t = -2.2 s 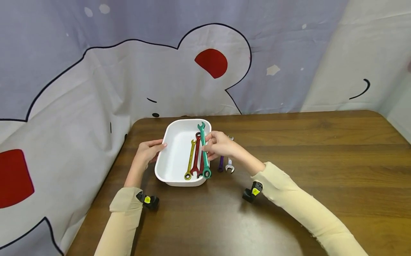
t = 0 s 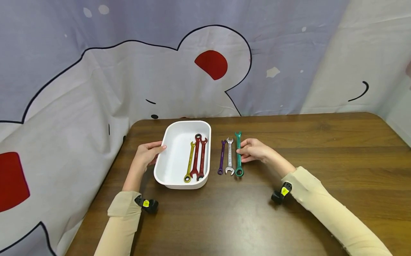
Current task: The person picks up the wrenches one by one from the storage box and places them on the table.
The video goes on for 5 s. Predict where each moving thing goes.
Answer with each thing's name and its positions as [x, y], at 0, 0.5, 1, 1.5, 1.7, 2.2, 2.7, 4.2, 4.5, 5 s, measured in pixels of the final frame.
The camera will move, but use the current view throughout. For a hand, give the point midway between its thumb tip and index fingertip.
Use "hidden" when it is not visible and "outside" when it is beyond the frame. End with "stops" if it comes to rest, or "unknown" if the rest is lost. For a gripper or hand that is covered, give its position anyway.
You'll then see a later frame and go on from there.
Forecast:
right hand: [236, 149] [236, 150] [235, 151] [235, 151] [235, 152] [236, 151] [236, 152] [226, 152] [221, 150] [214, 149]

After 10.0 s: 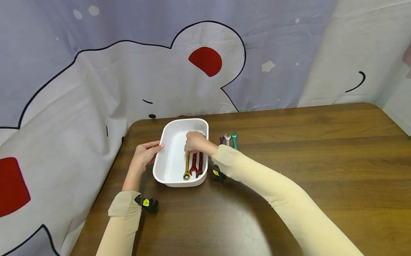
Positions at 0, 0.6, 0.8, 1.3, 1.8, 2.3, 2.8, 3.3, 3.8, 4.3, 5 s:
right hand: [187, 148] [186, 146] [186, 145] [185, 147] [183, 150] [183, 150] [182, 150] [183, 150] [182, 151] [181, 151] [179, 151]

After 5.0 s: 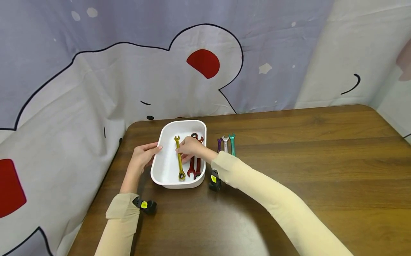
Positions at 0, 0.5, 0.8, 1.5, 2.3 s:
yellow ratchet wrench: [179, 158] [179, 156] [179, 155] [185, 152] [200, 148]
right hand: [177, 152] [174, 151] [174, 150] [180, 146] [194, 141]

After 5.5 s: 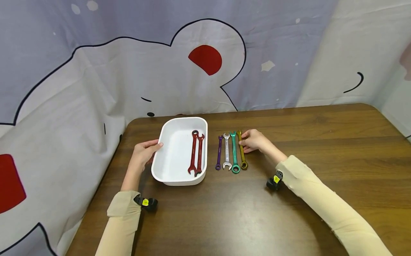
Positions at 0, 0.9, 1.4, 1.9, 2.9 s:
right hand: [238, 141] [238, 141] [238, 142] [235, 144] [221, 144]

